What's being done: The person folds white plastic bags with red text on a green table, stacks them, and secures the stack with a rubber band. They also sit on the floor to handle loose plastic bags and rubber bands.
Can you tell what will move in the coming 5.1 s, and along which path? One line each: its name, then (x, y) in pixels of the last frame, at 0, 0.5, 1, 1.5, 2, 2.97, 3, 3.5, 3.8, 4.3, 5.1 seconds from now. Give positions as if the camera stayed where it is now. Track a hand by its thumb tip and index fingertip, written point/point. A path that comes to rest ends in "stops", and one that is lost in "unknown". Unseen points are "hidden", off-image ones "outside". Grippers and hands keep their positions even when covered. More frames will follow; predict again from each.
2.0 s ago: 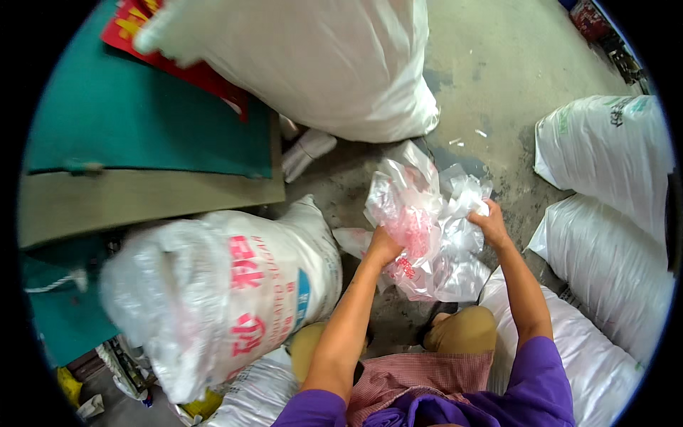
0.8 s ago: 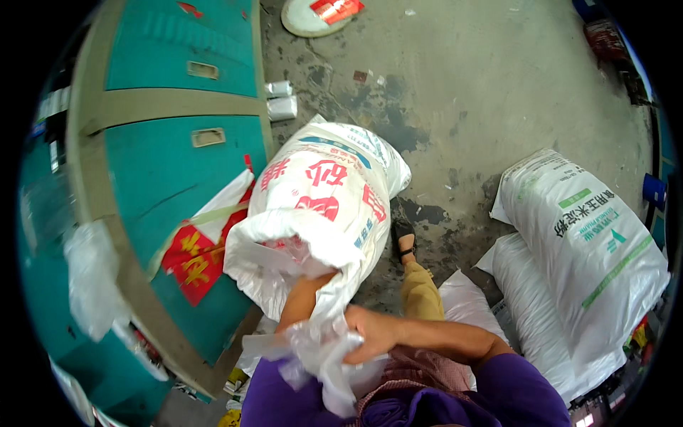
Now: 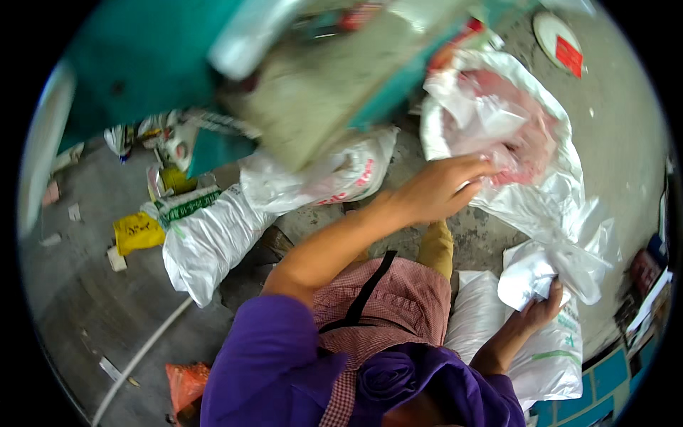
crumpled white plastic film: (550, 267) (274, 164) hidden hidden hidden hidden hidden hidden hidden hidden hidden
white woven sugar sack with red lettering: (320, 171) (308, 172) (336, 200) (326, 213) (336, 215) (346, 174) stops
bunch of white plastic scraps: hidden hidden (306, 117) (306, 117) (306, 117) (306, 117) (306, 117) (306, 117) (304, 121) (335, 106) (342, 99)
left hand: (478, 181)/(488, 172) (267, 188)/(269, 182) (303, 279)/(306, 266) (292, 275)/(292, 262) (295, 266)/(289, 251) (290, 187)/(286, 182) (292, 183)/(288, 179) (302, 171)/(299, 165) (294, 157)/(290, 154) (331, 180)/(333, 173) (324, 161)/(324, 154)
right hand: (552, 288)/(557, 273) (294, 158)/(296, 146) (332, 222)/(335, 217) (369, 192)/(376, 187) (388, 208)/(393, 212) (286, 174)/(291, 158) (292, 171)/(297, 155) (320, 157)/(316, 153) (297, 128)/(300, 123) (324, 96)/(320, 81) (329, 92)/(332, 85)

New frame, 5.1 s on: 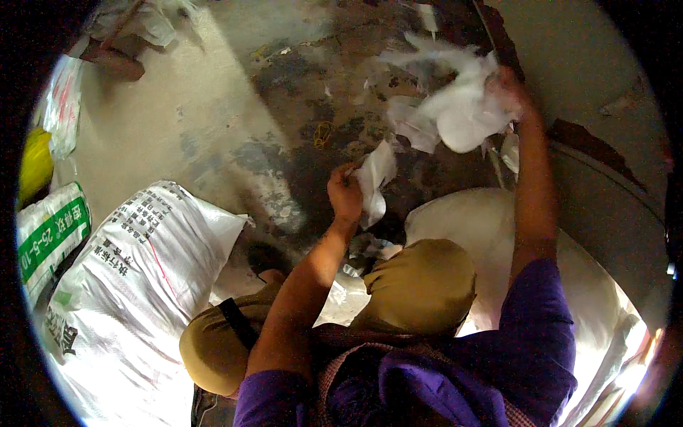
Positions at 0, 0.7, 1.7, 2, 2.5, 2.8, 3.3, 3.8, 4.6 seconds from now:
bunch of white plastic scraps: (459, 101) (375, 160) (371, 247) (380, 215) (378, 221) (402, 141) (606, 267) hidden hidden
translucent plastic scrap: (420, 19) (420, 19) (420, 19) (388, 56) (385, 40) (438, 46) (557, 363) hidden hidden
left hand: (349, 182)/(354, 168) (384, 156)/(381, 151) (355, 240)/(364, 233) (368, 202)/(379, 188) (366, 213)/(373, 198) (398, 136)/(398, 118) (593, 322)/(612, 276) (601, 182)/(601, 181) (301, 74)/(300, 69)
right hand: (479, 85)/(471, 74) (391, 163)/(378, 148) (426, 69)/(423, 49) (430, 75)/(429, 67) (408, 34)/(408, 26) (457, 57)/(457, 38) (562, 292)/(617, 262) (581, 372)/(602, 361) (491, 162)/(489, 152)

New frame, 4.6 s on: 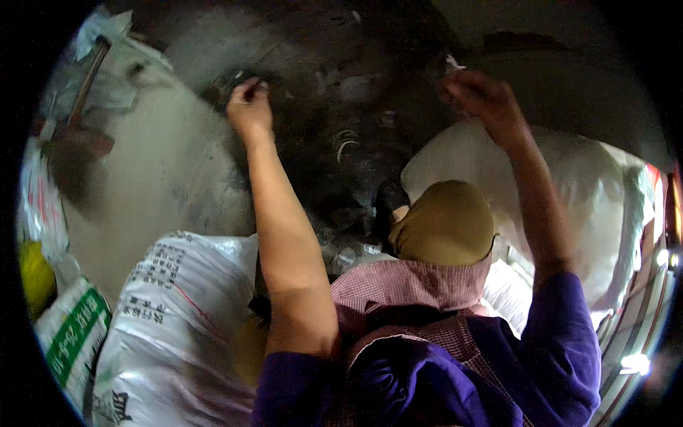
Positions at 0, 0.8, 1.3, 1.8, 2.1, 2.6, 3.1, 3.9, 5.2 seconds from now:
bunch of yellow rubber bands: hidden (283, 137) (260, 141) (249, 141) (249, 138) (246, 144) (218, 153) (208, 172) (212, 159)
left hand: (260, 85)/(257, 81) (296, 141)/(288, 142) (254, 142)/(250, 135) (232, 137)/(240, 136) (234, 138)/(241, 134) (228, 139)/(234, 135) (200, 155)/(202, 147) (186, 176)/(193, 171) (185, 156)/(195, 155)
right hand: (450, 88)/(445, 84) (326, 78)/(326, 71) (308, 91)/(307, 88) (303, 68)/(309, 62) (290, 60)/(288, 54) (259, 57)/(256, 49) (217, 88)/(216, 81) (184, 110)/(182, 103) (352, 152)/(343, 131)

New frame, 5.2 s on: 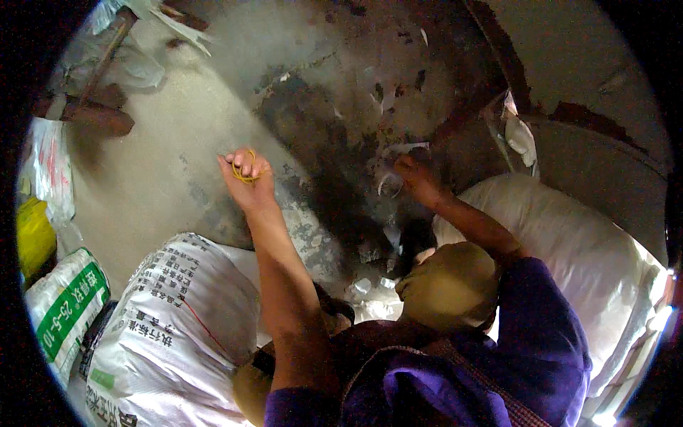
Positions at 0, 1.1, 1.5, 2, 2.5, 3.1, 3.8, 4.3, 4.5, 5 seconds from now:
bunch of yellow rubber bands: (244, 168) (250, 210) (278, 157) hidden hidden hidden hidden hidden hidden hidden
left hand: (216, 158)/(227, 162) (226, 202)/(236, 199) (241, 146)/(258, 144) unknown
right hand: (392, 185)/(387, 160) (368, 6)/(375, 3) (301, 163)/(299, 154) unknown

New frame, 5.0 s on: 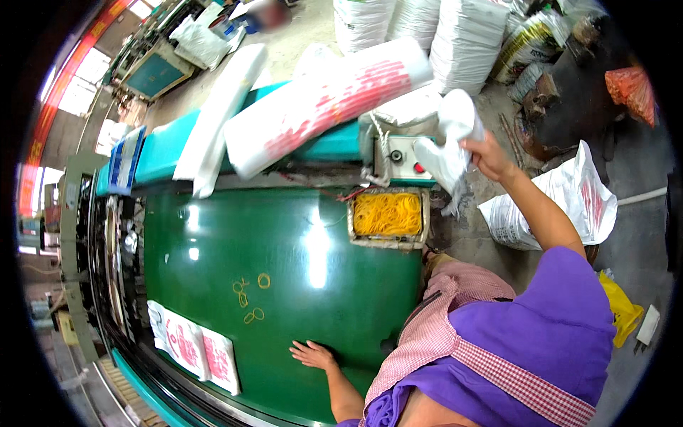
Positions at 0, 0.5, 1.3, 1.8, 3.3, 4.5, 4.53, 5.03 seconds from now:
stack of white plastic bags with red text: (220, 361) (220, 361) (220, 361) (220, 361) (220, 361) (317, 392) (316, 397) (280, 379)
left hand: (308, 341)/(293, 343) (341, 344)/(321, 353) (342, 356)/(322, 363) (345, 350)/(325, 359) (339, 383)/(323, 385) outside/(345, 422) outside/(335, 422) (305, 396)/(290, 401)
right hand: (460, 143)/(451, 128) (407, 106)/(406, 94) (414, 153)/(410, 152) (423, 170)/(418, 166) (263, 353)/(240, 359) (353, 417)/(354, 417) (343, 416)/(344, 416) (251, 346)/(244, 339)

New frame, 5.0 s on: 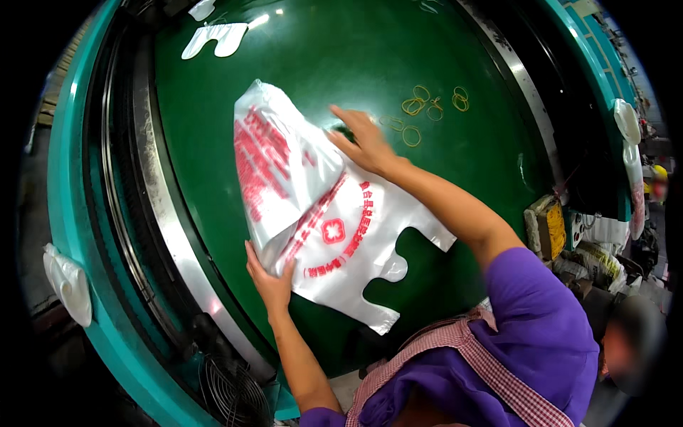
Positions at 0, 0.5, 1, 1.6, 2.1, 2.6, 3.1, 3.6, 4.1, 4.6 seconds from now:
stack of white plastic bags with red text: (320, 208) (361, 173) (361, 162) (389, 173) (418, 242) (421, 307) (427, 315) (407, 282) (397, 281) (414, 300)
left hand: (277, 255)/(247, 240) (277, 158)/(283, 155) (264, 110)/(234, 92) (349, 278)/(331, 263) (359, 314)/(360, 302) (375, 348)/(380, 337) (368, 354)/(368, 347) (380, 299)/(376, 289) (380, 301)/(381, 287) (386, 304)/(392, 292)
right hand: (320, 128)/(316, 112) (428, 149)/(431, 128) (419, 177)/(431, 148) (430, 193)/(439, 166) (462, 249)/(466, 228) (474, 300)/(463, 287) (459, 302)/(454, 303) (417, 301)/(413, 286) (415, 294)/(406, 266) (431, 319)/(424, 309)

